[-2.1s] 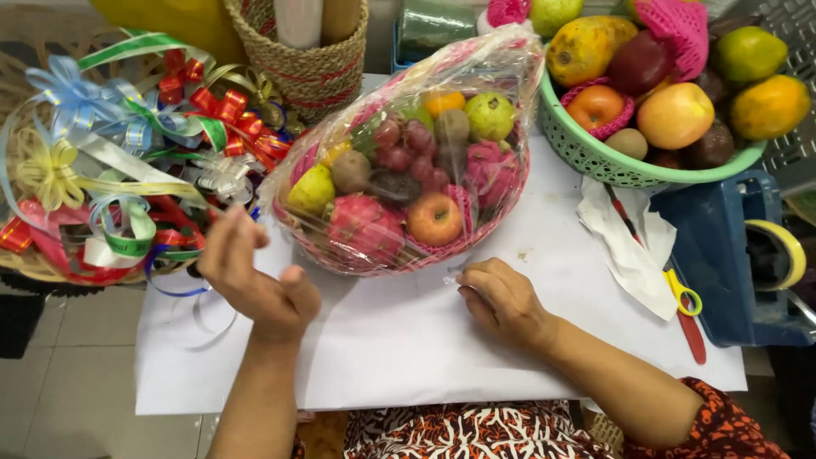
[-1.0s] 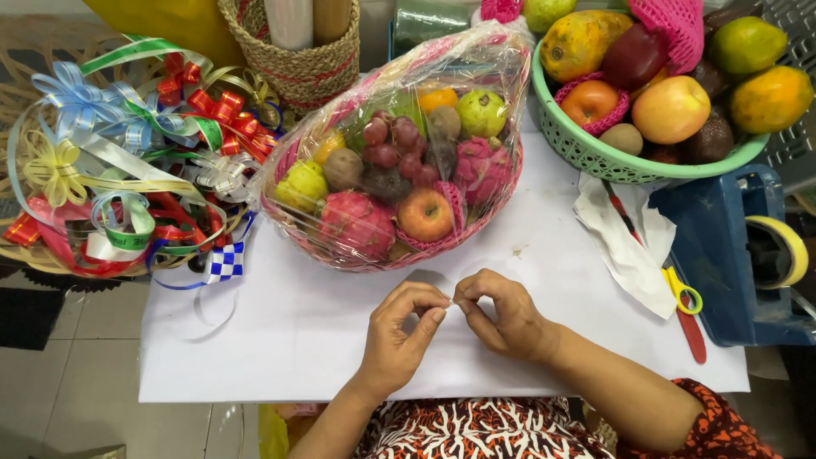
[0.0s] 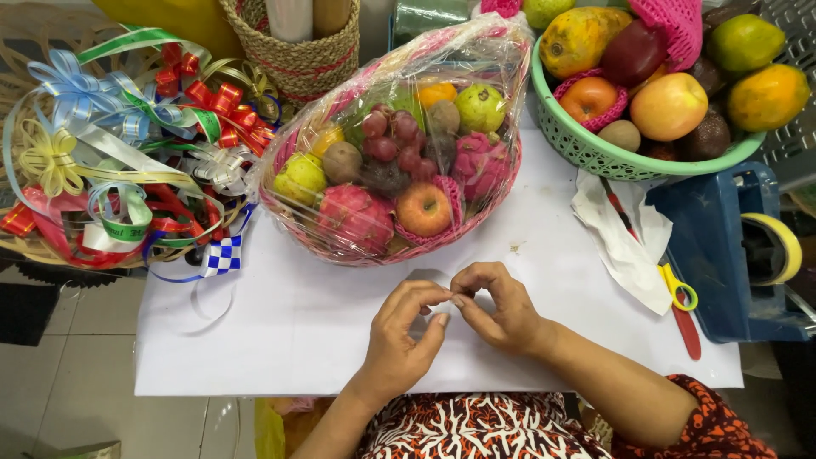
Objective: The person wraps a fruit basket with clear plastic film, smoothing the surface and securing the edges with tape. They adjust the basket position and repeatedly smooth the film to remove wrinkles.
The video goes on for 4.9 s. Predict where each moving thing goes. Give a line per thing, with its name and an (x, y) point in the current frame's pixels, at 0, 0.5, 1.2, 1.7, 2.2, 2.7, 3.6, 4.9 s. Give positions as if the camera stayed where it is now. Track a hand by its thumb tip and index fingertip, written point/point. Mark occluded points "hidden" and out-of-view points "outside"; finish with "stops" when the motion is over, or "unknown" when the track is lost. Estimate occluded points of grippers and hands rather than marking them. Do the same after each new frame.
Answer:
small piece of clear tape: (451, 300) (445, 294) (439, 288) (440, 294) (418, 301) hidden hidden hidden
left hand: (442, 312)/(450, 296) (438, 303)/(442, 295) (433, 301)/(431, 275) (434, 293)/(439, 291) (405, 306)/(412, 301) (259, 249)/(267, 250) (281, 221)/(288, 230) (284, 225)/(287, 225)
right hand: (459, 298)/(464, 282) (452, 299)/(460, 281) (453, 297)/(457, 279) (450, 301)/(455, 282) (445, 302)/(450, 278) (436, 312)/(435, 297) stops

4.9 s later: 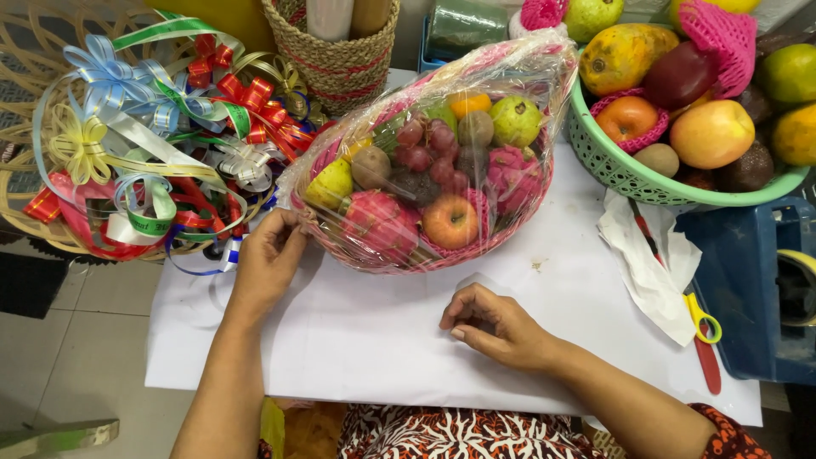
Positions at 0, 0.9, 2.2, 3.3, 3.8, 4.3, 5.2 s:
left hand: (306, 226)/(308, 227) (310, 227)/(304, 226) (329, 268)/(301, 226) (332, 263)/(296, 216) (257, 258)/(271, 216) (332, 272)/(302, 224) (329, 284)/(308, 247)

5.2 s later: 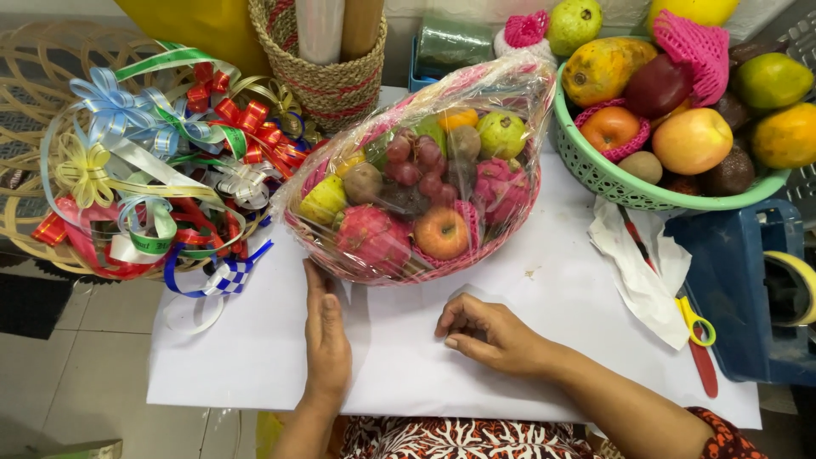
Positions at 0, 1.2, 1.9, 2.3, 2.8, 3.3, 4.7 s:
left hand: (326, 297)/(306, 261) (268, 243)/(295, 189) (275, 242)/(295, 176) (279, 237)/(309, 180) (301, 230)/(313, 180) (319, 236)/(322, 175) (303, 242)/(315, 197)
right hand: (448, 340)/(443, 328) (446, 340)/(442, 328) (549, 251)/(541, 239) (576, 213)/(555, 196) (576, 207)/(544, 187) (577, 184)/(534, 166) (534, 181)/(534, 195)

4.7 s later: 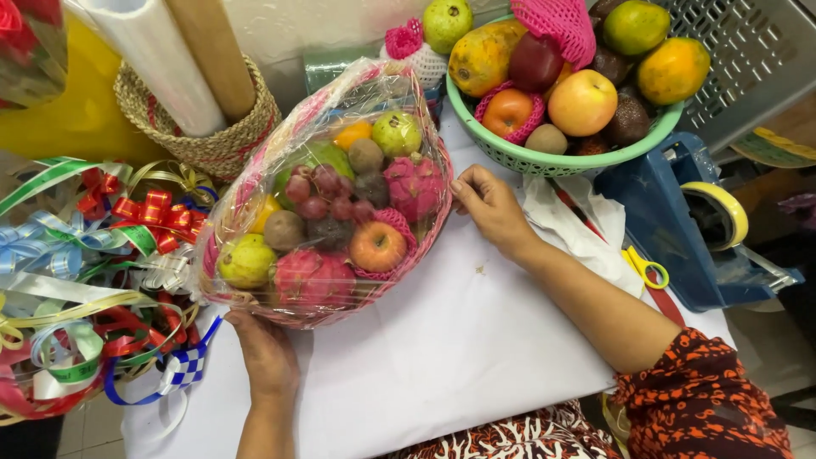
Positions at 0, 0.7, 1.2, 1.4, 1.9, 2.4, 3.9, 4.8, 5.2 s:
pink fruit basket wrapped in clear film: (329, 207) (329, 206) (319, 216) stops
left hand: (228, 321)/(243, 264) (228, 321)/(244, 265) (206, 312)/(241, 248) (191, 304)/(231, 241) (182, 312)/(207, 253) (206, 356)/(173, 326) (445, 293)/(448, 259) (467, 269)/(470, 234) (482, 282)/(469, 235)
right hand: (453, 183)/(458, 195) (467, 143)/(434, 143) (481, 166)/(430, 162) (483, 187)/(441, 176) (466, 197)/(461, 189) (460, 196)/(448, 189) (464, 204)/(463, 211) (459, 202)/(459, 201) (458, 188)/(457, 192)

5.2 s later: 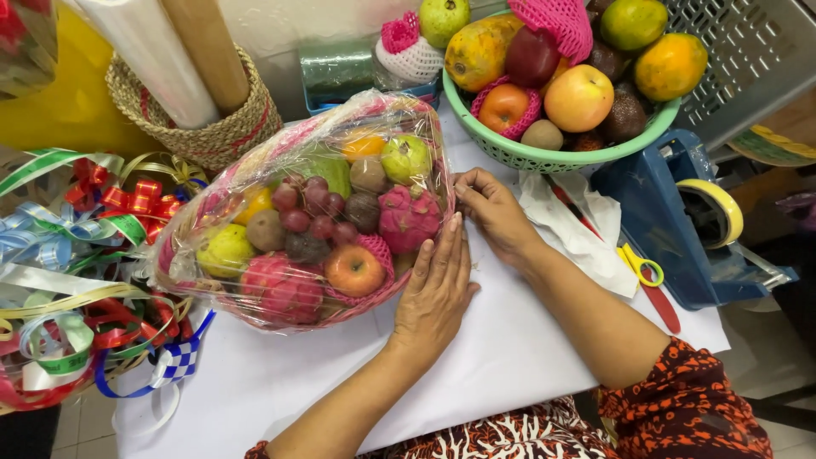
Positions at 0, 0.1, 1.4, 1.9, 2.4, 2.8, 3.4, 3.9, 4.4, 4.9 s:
right hand: (454, 186)/(454, 189) (455, 186)/(454, 191) (385, 99)/(371, 94) (413, 76)/(387, 74) (404, 88)/(398, 92) (401, 97)/(396, 99) (397, 95)/(374, 71) (390, 95)/(392, 103) (395, 100)/(379, 102) (376, 105)/(368, 98)

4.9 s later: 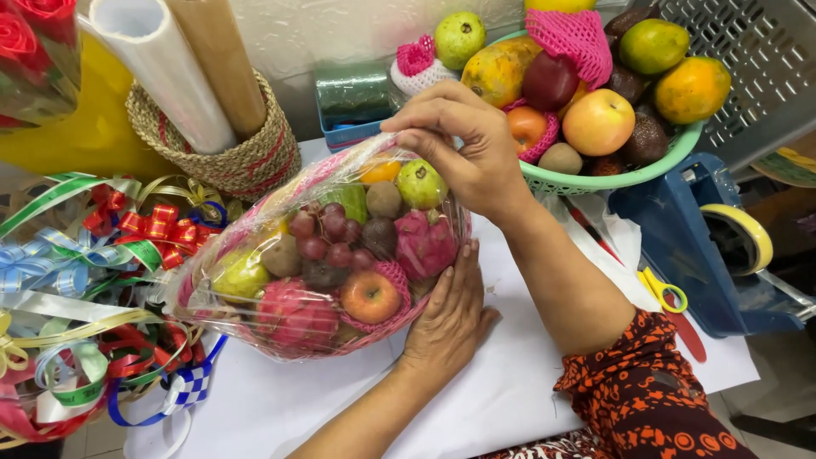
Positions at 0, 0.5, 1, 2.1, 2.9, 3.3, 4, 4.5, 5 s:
left hand: (495, 307)/(475, 252) (496, 307)/(475, 254) (497, 307)/(474, 256) (495, 311)/(475, 254) (494, 309)/(476, 254) (497, 312)/(475, 261) (492, 310)/(474, 279) (469, 290)/(469, 253) (468, 289)/(468, 253)
right hand: (396, 135)/(388, 128) (416, 116)/(394, 128) (402, 128)/(385, 132) (435, 142)/(423, 129) (464, 170)/(460, 167) (470, 225)/(472, 216) (469, 227)/(473, 231) stops

